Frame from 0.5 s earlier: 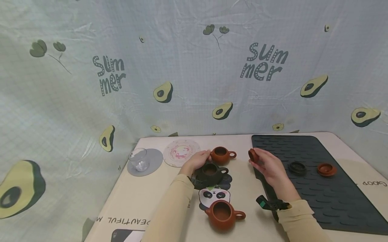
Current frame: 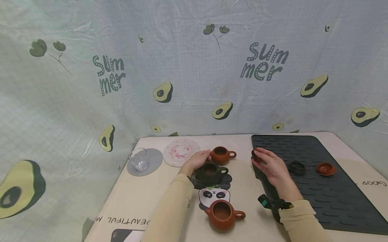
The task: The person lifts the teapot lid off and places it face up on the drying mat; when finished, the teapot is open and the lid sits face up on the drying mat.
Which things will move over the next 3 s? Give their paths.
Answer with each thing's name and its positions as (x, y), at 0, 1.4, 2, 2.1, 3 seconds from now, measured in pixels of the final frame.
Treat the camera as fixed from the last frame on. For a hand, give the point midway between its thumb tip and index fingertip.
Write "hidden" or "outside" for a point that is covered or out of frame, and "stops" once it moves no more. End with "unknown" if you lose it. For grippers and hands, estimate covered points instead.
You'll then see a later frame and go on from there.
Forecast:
reddish-brown clay teapot lid: (256, 157) (268, 159) (273, 159) (274, 159) (275, 162)
right hand: (254, 150) (264, 154) (266, 160) (267, 160) (273, 162)

